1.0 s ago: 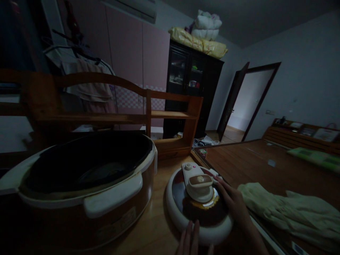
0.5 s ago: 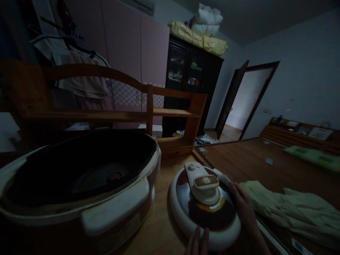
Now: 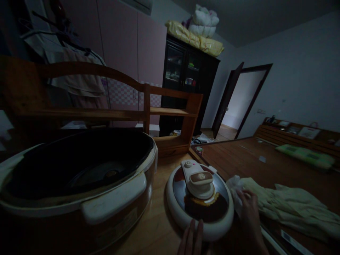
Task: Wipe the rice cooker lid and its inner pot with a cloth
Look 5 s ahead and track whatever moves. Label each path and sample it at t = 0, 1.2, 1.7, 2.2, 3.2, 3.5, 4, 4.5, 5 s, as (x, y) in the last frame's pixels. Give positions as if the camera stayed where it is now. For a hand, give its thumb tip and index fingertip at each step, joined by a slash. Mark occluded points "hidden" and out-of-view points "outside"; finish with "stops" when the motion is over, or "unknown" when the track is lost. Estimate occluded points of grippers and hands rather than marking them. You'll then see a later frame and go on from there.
white wiping cloth: (236, 192) (238, 204) (233, 199) (227, 195) (196, 182) (198, 178) (195, 180) (195, 179) (198, 179)
left hand: (206, 241)/(201, 226) (209, 243)/(209, 237) (210, 245)/(212, 239) (210, 247)/(210, 240) (208, 245)/(202, 229) (210, 245)/(212, 236) (209, 242)/(205, 229) (209, 242)/(202, 226) (209, 240)/(203, 227)
right hand: (238, 191)/(240, 190) (236, 206)/(235, 209) (240, 195)/(237, 194) (240, 190)/(232, 188) (198, 188)/(193, 176) (198, 186)/(191, 178) (197, 179)/(191, 176) (198, 180)/(192, 172) (204, 190)/(193, 179)

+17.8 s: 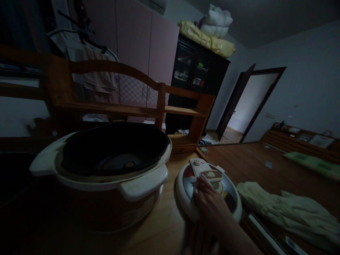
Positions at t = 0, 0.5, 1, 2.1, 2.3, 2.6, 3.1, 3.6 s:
white wiping cloth: (199, 184) (213, 192) (237, 165) (236, 182) (236, 185) (231, 171) (220, 168) (227, 174)
right hand: (198, 198)/(193, 195) (224, 204)/(217, 194) (244, 161)/(237, 161) unknown

